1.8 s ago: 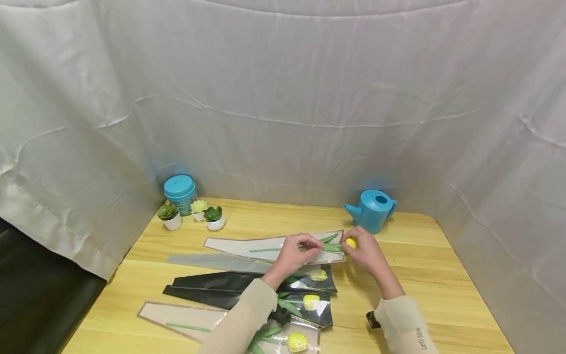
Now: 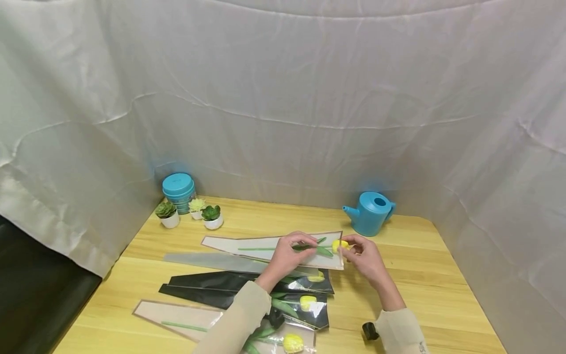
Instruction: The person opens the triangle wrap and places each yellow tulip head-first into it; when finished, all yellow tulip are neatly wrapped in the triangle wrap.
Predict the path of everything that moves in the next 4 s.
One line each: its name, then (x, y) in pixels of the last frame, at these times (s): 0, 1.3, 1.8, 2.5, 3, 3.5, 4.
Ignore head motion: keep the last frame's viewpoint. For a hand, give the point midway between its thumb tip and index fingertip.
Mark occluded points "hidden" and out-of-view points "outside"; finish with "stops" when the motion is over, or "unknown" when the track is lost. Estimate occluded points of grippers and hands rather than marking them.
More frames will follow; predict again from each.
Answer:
yellow tulip with green stem: (311, 248) (303, 251) (300, 252) (294, 253) (290, 250) (287, 248) hidden
left hand: (319, 248) (312, 246) (312, 247) (307, 244) stops
right hand: (342, 244) (334, 246) (330, 248) (332, 248) (337, 243) (338, 248) unknown

